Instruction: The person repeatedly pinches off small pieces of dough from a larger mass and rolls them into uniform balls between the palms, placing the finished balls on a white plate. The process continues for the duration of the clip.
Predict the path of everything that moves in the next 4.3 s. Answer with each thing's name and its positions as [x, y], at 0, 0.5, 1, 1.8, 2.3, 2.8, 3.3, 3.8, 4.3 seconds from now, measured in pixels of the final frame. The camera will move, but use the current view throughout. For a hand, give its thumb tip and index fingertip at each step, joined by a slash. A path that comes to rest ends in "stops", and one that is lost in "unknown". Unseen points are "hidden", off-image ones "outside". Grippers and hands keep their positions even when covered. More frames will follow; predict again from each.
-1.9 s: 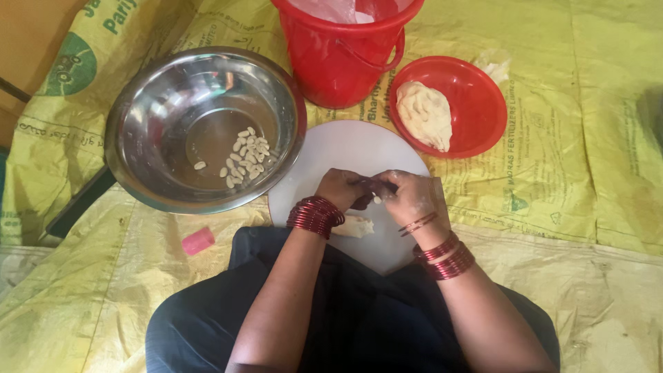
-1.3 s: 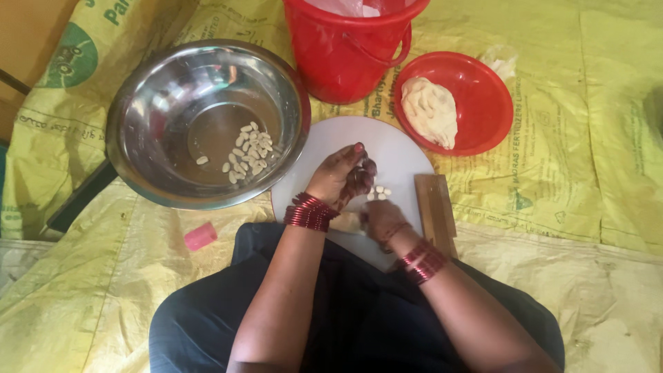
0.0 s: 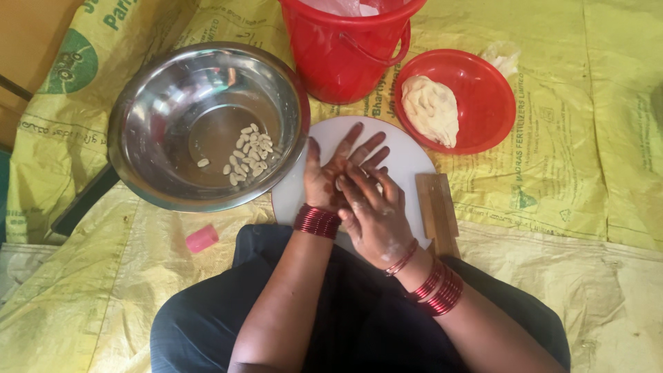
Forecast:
small dough ball: hidden [346, 189] [349, 192] [387, 182] stops
small dough ball: hidden hidden hidden hidden hidden hidden [370, 219] [373, 192] [342, 189]
left hand: [306, 137]/[363, 123] [291, 148]/[347, 127] [310, 150]/[368, 133] [352, 221]/[354, 205] [344, 216]/[343, 210] [358, 230]/[360, 207] [362, 222]/[355, 209] [358, 168]/[377, 173] [303, 153]/[354, 137]
right hand: [343, 205]/[345, 176] [342, 216]/[352, 167] [347, 210]/[346, 166] [393, 184]/[389, 176] [370, 211]/[369, 211] [360, 218]/[361, 209] [367, 212]/[362, 210] [379, 192]/[373, 186] [365, 222]/[348, 191]

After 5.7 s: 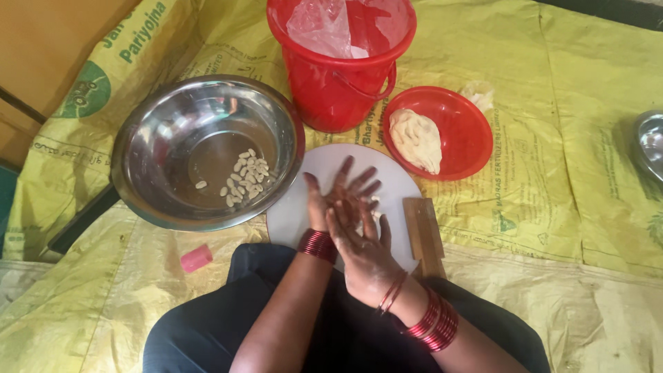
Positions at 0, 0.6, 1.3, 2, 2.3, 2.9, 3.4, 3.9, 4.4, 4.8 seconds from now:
small dough ball: hidden [346, 205] [347, 209] [347, 213] [372, 196] [373, 204] [371, 208] [343, 196] [338, 200] [349, 201]
left hand: [301, 173]/[352, 158] [294, 173]/[345, 156] [294, 171]/[345, 153] [309, 173]/[360, 161] [345, 175]/[377, 181] [367, 193]/[371, 200] [364, 201]/[369, 206] [344, 178]/[352, 187] [324, 175]/[354, 171] [294, 166]/[354, 160]
right hand: [356, 257]/[337, 207] [367, 245]/[352, 197] [358, 253]/[344, 200] [349, 216]/[363, 183] [373, 200]/[371, 189] [375, 203]/[377, 196] [373, 206]/[375, 200] [359, 234]/[360, 227] [376, 202]/[373, 197] [352, 225]/[333, 195]

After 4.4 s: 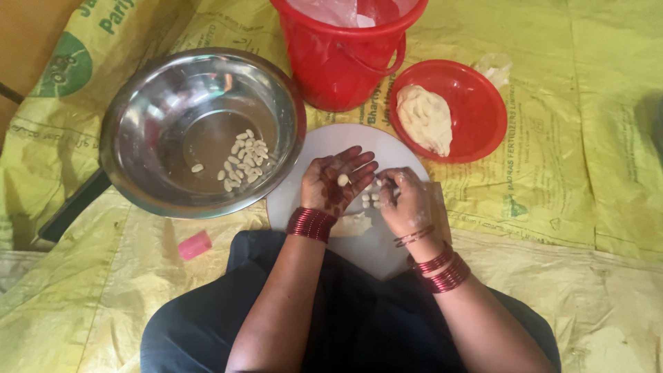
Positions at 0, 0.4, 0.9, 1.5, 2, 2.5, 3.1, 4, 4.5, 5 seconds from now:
small dough ball: [343, 180] [355, 180] [368, 181] [382, 181] [383, 181] [383, 181] hidden hidden hidden hidden
small dough ball: hidden hidden hidden hidden hidden hidden [361, 210] [344, 189] hidden hidden
left hand: [329, 153]/[360, 149] [296, 144]/[361, 137] [296, 152]/[344, 135] [354, 195]/[344, 189] [342, 216]/[343, 210] [359, 234]/[352, 212] [369, 196]/[360, 189] [301, 151]/[372, 134] [314, 156]/[377, 138] [311, 158]/[370, 140]
right hand: [384, 182]/[381, 177] [358, 206]/[338, 175] [354, 214]/[342, 189] [381, 191]/[380, 186] [368, 213]/[363, 211] [365, 221]/[359, 217] [378, 206]/[365, 202] [337, 219]/[346, 169] [334, 228]/[349, 171] [334, 238]/[346, 182]

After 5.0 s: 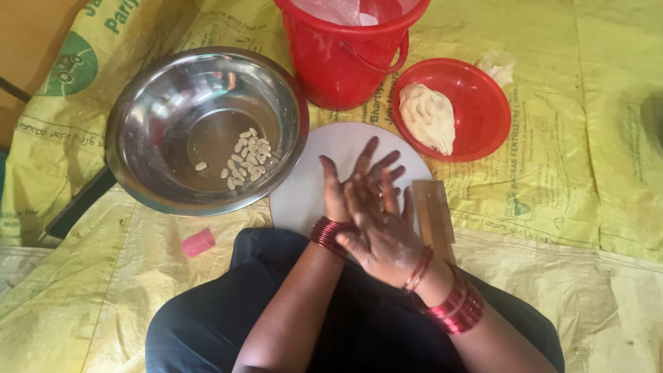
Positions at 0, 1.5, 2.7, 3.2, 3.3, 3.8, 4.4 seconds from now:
left hand: [317, 156]/[376, 138] [356, 221]/[355, 204] [375, 231]/[365, 195] [378, 232]/[368, 196] [377, 228]/[368, 196] [366, 212]/[360, 186] [293, 171]/[342, 151]
right hand: [339, 237]/[352, 181] [367, 221]/[369, 208] [402, 187]/[396, 184] [377, 216]/[384, 216] [373, 216]/[380, 209] [396, 190]/[388, 192] [341, 221]/[340, 195]

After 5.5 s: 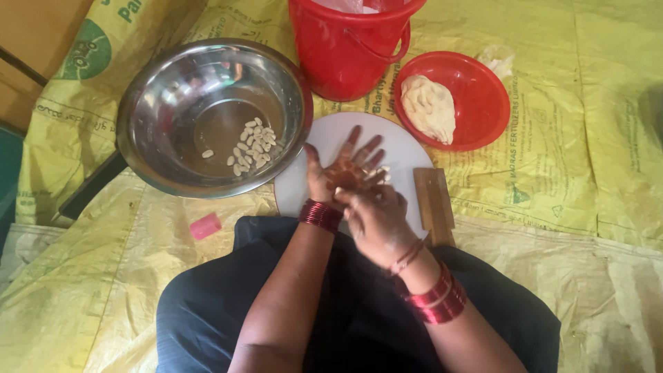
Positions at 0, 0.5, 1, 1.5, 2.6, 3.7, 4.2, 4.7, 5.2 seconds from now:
small dough ball: hidden [346, 191] [347, 194] hidden [347, 175] hidden hidden [335, 170] [338, 171]
left hand: [300, 146]/[359, 128] [304, 145]/[362, 128] [307, 143]/[362, 128] [271, 148]/[322, 116] [290, 141]/[342, 116] [324, 138]/[387, 136] [352, 145]/[368, 146] [294, 143]/[335, 132] [284, 142]/[338, 118]
right hand: [346, 218]/[340, 197] [346, 199]/[346, 190] [349, 197]/[351, 190] [328, 205]/[328, 184] [367, 214]/[353, 166] [361, 185]/[359, 177] [363, 185]/[363, 178] [367, 212]/[357, 202] [364, 200]/[349, 173]

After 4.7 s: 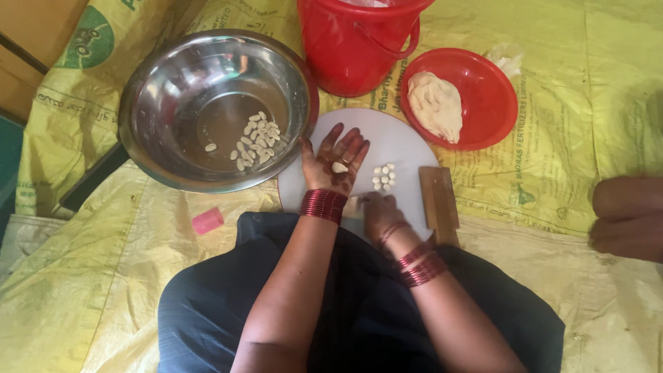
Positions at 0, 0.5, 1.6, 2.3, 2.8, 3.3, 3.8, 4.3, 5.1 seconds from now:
small dough ball: [339, 167] [342, 167] [389, 162] hidden hidden hidden hidden hidden hidden
small dough ball: hidden hidden hidden hidden hidden hidden hidden [370, 181] [343, 160]
left hand: [298, 138]/[339, 128] [288, 137]/[343, 114] [315, 130]/[358, 121] [363, 172]/[355, 168] [353, 206]/[348, 196] [355, 208]/[350, 194] [356, 213]/[349, 197] [361, 214]/[348, 192] [294, 132]/[355, 113]
right hand: [370, 210]/[359, 199] [368, 198]/[354, 170] [397, 164]/[397, 154] [376, 194]/[377, 187] [378, 195]/[375, 193] [370, 204]/[368, 200] [368, 208]/[367, 198] [380, 182]/[373, 176] [361, 201]/[349, 160]

